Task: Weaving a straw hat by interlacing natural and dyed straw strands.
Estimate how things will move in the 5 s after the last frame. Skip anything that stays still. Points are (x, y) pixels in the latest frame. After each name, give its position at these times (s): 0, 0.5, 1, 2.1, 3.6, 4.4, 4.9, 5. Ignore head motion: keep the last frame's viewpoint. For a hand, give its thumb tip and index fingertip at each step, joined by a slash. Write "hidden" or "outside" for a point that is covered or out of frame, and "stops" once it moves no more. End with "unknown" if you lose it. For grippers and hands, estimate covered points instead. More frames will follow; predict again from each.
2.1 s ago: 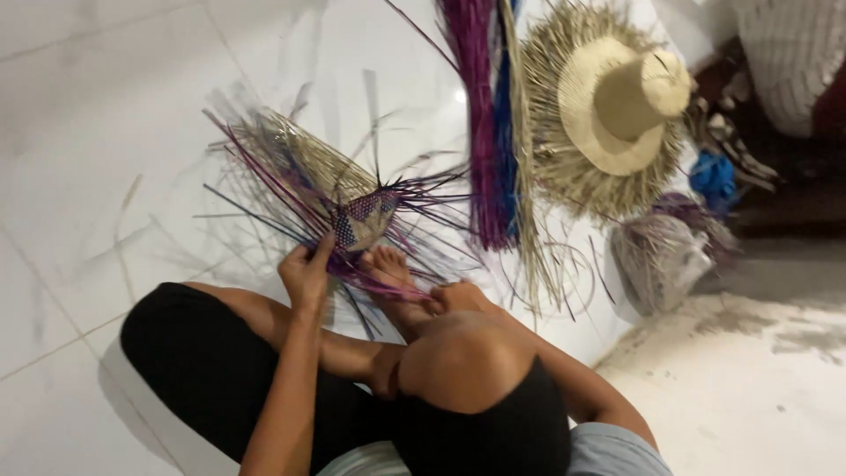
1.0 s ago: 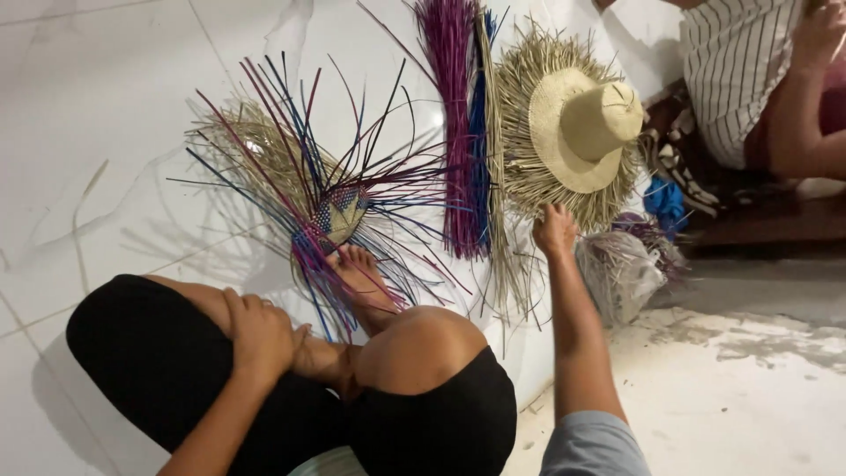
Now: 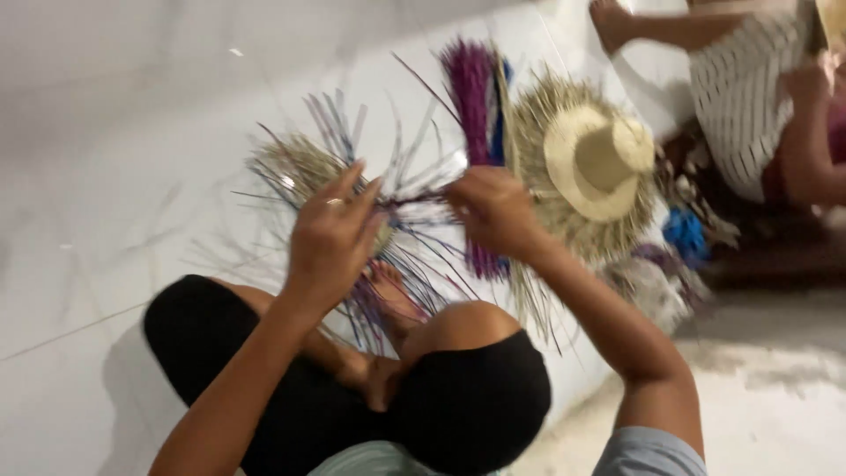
single purple straw strand: (416, 200) (265, 193) (304, 157) (299, 178) (268, 228) (296, 209) (278, 238) (284, 228)
left hand: (378, 215)/(380, 182) (265, 203)/(270, 207) (226, 221)/(242, 225) (252, 218)/(261, 220) (257, 238)/(257, 233) (282, 224)/(289, 229) (268, 252)/(272, 243) (289, 246)/(292, 239)
right hand: (455, 198)/(452, 196) (274, 182)/(281, 183) (384, 104)/(389, 100) (349, 141)/(351, 139) (535, 117)/(538, 105) (310, 186)/(314, 183) (373, 110)/(375, 132) (329, 147)/(317, 161)

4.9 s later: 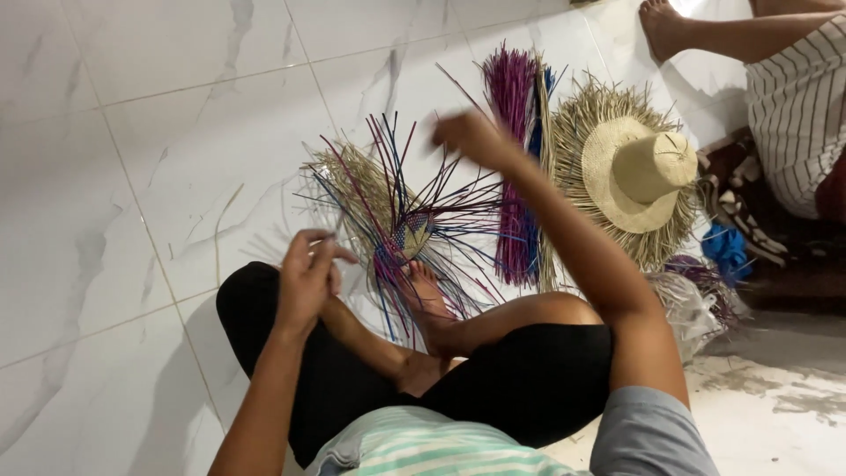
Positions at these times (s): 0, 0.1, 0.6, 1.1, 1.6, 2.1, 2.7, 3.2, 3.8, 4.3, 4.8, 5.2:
partly woven straw hat with purple and blue strands: (410, 234) (410, 234) (410, 234) (410, 234) (410, 234) (410, 234) (410, 234) (410, 234) (410, 234) (351, 240) (354, 225) (372, 214)
single purple straw strand: (338, 233) (345, 224) (386, 171) (390, 206) hidden hidden hidden hidden hidden hidden hidden hidden
single natural straw strand: (217, 230) (217, 230) (217, 230) (216, 239) (342, 225) (359, 230) (368, 219) (381, 237) (363, 253) (346, 251) (351, 248) (366, 245)
left hand: (330, 246)/(333, 237) (348, 241)/(351, 234) (288, 235)/(289, 235) (212, 260)/(208, 264) (334, 232)/(334, 224) (355, 242)/(357, 235) (356, 240)/(357, 238) (360, 250)/(362, 248) (287, 245)/(288, 254) (334, 267)/(332, 263) (345, 260)/(344, 256) (358, 259)/(358, 256)
right hand: (435, 117)/(433, 138) (394, 150)/(379, 163) (388, 159)/(395, 178) (395, 214)/(399, 208) (368, 212)/(362, 209) (371, 213)/(381, 209) (395, 186)/(397, 183) (425, 206)/(406, 198) (401, 261)/(398, 258) (373, 253)/(376, 250) (369, 251)/(373, 249) (379, 249)/(384, 246)

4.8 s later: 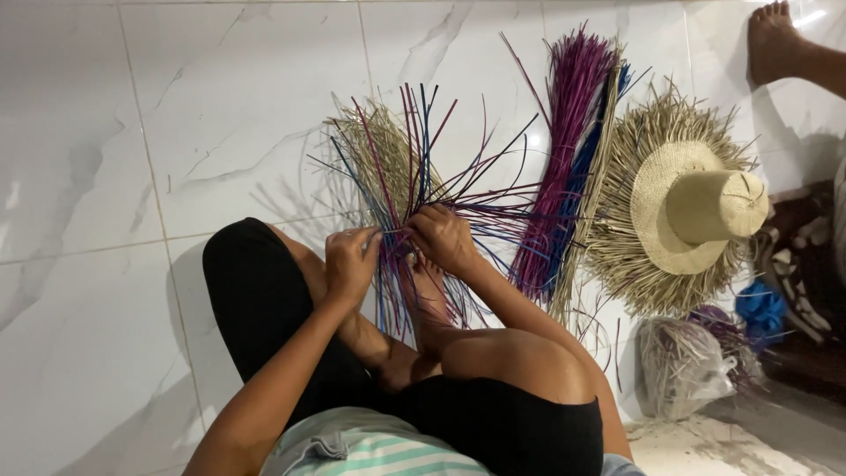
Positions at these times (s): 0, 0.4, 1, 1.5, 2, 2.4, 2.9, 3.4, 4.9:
partly woven straw hat with purple and blue strands: (403, 229) (418, 219) (448, 205) (453, 204) (455, 205) (455, 205) (456, 208) (463, 206) (457, 209)
single natural straw strand: (391, 231) (404, 232) (410, 228) (401, 233) (400, 234) (399, 235) (407, 235) (410, 228) (403, 231)
right hand: (408, 230)/(413, 228) (420, 229)/(425, 226) (429, 237)/(422, 240) (411, 233)/(414, 230) (410, 234)/(414, 233) (409, 233)/(412, 232) (424, 233)/(426, 232) (425, 241)/(425, 228) (411, 249)/(415, 236)

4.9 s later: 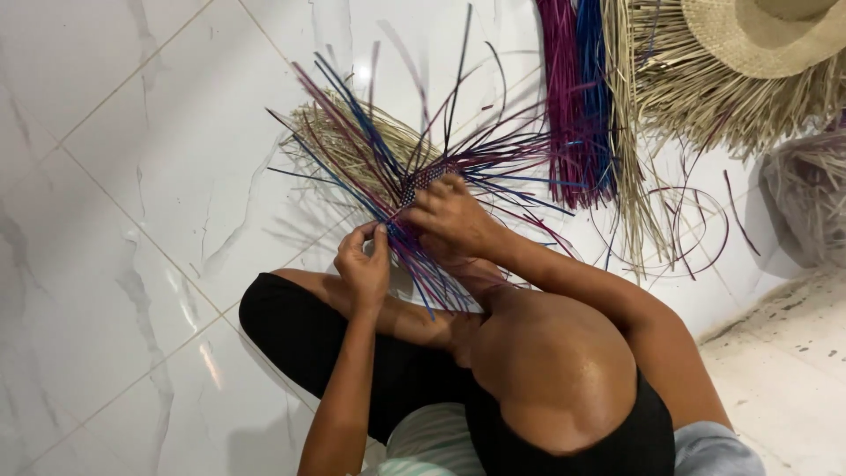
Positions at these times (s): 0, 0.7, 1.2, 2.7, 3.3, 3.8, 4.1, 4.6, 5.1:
left hand: (382, 228)/(382, 228) (381, 229)/(383, 227) (384, 228)/(385, 223) (393, 224)/(391, 224) (393, 222)/(394, 227) (396, 218)/(395, 226) (401, 220)/(390, 236) stops
right hand: (411, 231)/(408, 215) (380, 224)/(387, 213) (394, 226)/(400, 224) (388, 215)/(401, 202) (401, 217)/(401, 213) (414, 224)/(405, 224) (404, 208)/(406, 205) (414, 231)/(428, 209) (414, 238)/(417, 235)

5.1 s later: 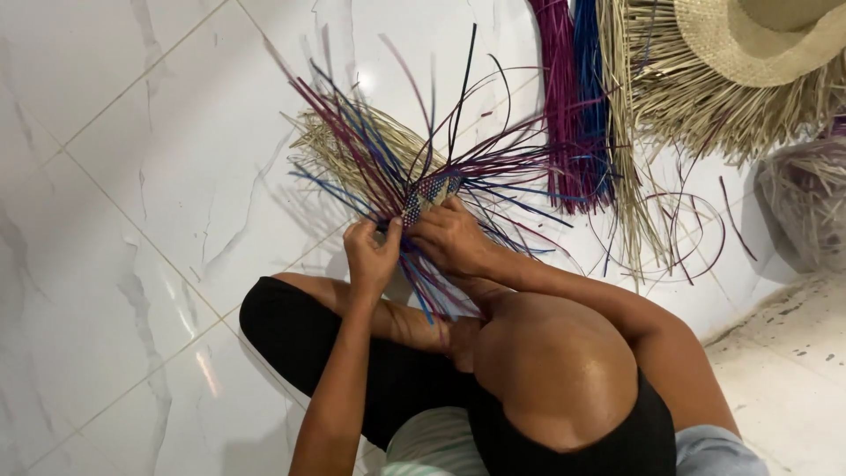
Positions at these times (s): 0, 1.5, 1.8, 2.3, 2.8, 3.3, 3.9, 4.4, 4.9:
partly woven straw hat with purple and blue strands: (420, 198) (448, 171) (446, 177) (435, 162) (429, 161) (432, 165) (425, 169) stops
single natural straw strand: hidden hidden hidden (365, 267) (394, 266) (402, 266) (410, 288) hidden hidden
left hand: (399, 223)/(389, 234) (432, 173)/(436, 180) (443, 189)/(430, 185) (430, 186)/(414, 188) (417, 193)/(412, 191) (417, 189)/(416, 182) (414, 187)/(412, 184) (415, 182)/(416, 180) (410, 182)/(405, 183)
right hand: (411, 238)/(413, 236) (388, 240)/(381, 246) (378, 255)/(381, 258) (425, 185)/(420, 180) (433, 170)/(442, 164) (443, 164)/(447, 158) (404, 187)/(414, 176) (413, 198)/(416, 199) (402, 178)/(407, 164)

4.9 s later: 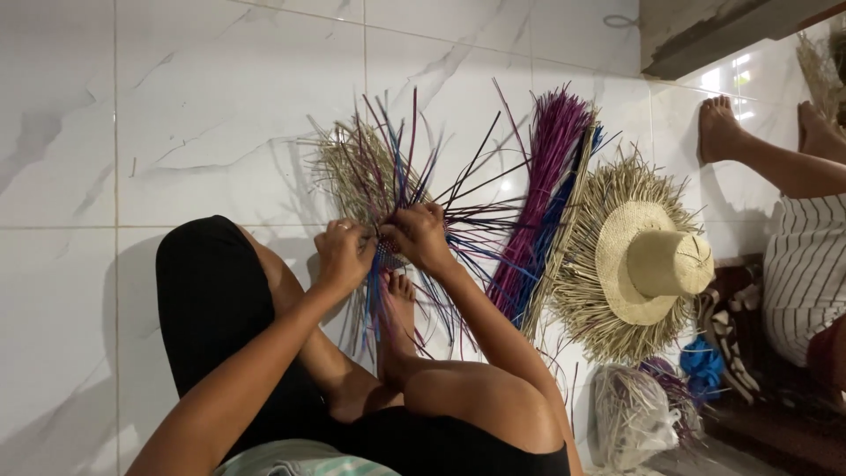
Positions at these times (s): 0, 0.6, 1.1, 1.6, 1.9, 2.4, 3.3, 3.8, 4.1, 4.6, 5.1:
partly woven straw hat with purple and blue strands: (391, 235) (394, 234) (396, 233) (399, 233) (402, 230) (400, 232) (399, 232) (410, 235) (407, 238) (407, 244) (404, 245)
left hand: (374, 241)/(368, 239) (383, 241)/(379, 236) (385, 239)/(381, 236) (392, 244)/(389, 237) (389, 241)/(384, 242) (391, 245)/(380, 252) (378, 237)/(366, 253) (387, 243)/(372, 254) (390, 244)/(372, 254) (395, 248)/(376, 258) (395, 250)/(374, 258)
right hand: (378, 233)/(387, 226) (392, 242)/(390, 245) (391, 249)/(393, 247) (396, 238)/(403, 235) (398, 246)/(395, 251) (405, 234)/(404, 242) (390, 240)/(399, 239) (401, 264)/(397, 263) (402, 253)/(407, 256) (416, 231)/(418, 240) (423, 217)/(409, 216)

